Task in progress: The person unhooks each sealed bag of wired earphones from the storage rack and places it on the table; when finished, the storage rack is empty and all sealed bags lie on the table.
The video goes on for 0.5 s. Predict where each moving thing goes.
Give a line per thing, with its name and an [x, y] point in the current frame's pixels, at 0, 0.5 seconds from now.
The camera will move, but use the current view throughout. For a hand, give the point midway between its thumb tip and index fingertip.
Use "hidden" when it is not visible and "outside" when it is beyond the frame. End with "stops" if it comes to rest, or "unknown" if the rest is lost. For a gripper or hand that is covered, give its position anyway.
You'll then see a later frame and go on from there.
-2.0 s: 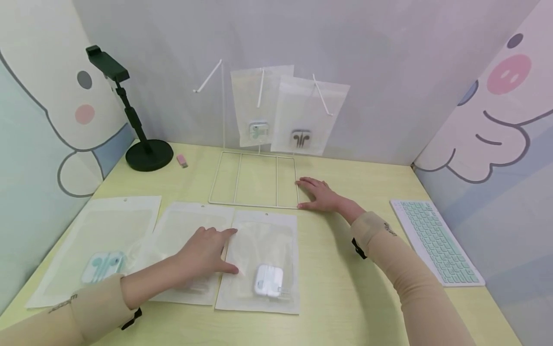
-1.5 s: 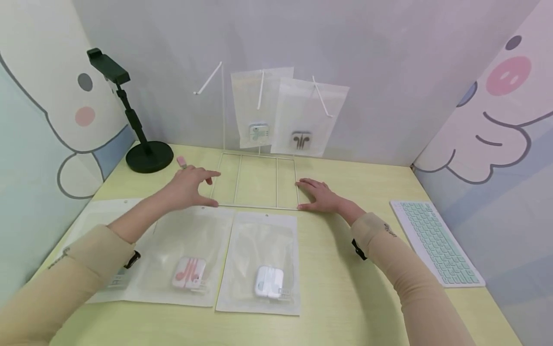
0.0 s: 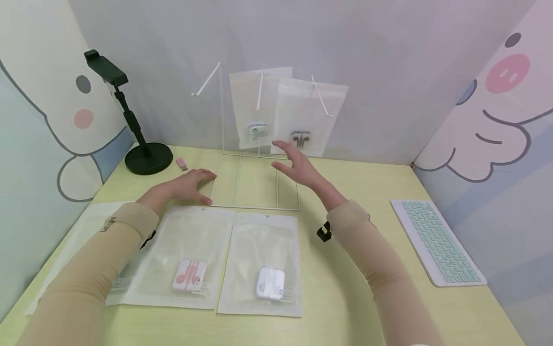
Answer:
right hand: [273, 153] [275, 126]

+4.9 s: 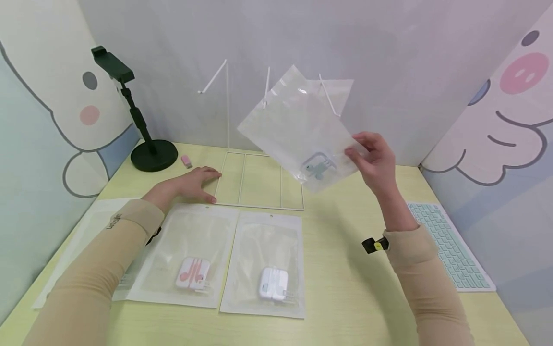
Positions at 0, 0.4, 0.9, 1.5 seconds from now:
sealed bag with blue earphones: [300, 129] [302, 133] [305, 133] [344, 142]
right hand: [354, 144] [356, 147] [364, 148] [402, 160]

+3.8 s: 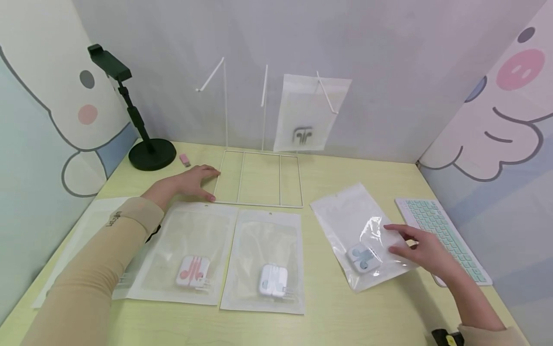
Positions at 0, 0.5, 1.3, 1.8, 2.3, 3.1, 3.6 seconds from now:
sealed bag with blue earphones: [360, 236] [355, 250] [344, 264] stops
right hand: [390, 242] [374, 255] [362, 274] [363, 248] [363, 183] [342, 127] [330, 122]

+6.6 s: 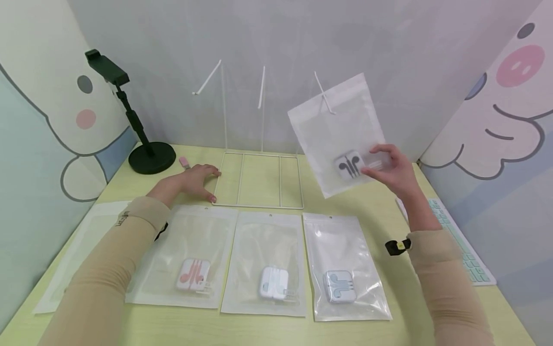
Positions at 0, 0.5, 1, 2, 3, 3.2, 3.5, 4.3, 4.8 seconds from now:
sealed bag with black earphones: [340, 136] [353, 141] [361, 148] [383, 139] [389, 140] [373, 150] [358, 157] [337, 176] [335, 180]
right hand: [371, 160] [389, 164] [400, 172] [424, 170] [413, 164] [398, 169] [379, 172] [357, 185] [354, 193]

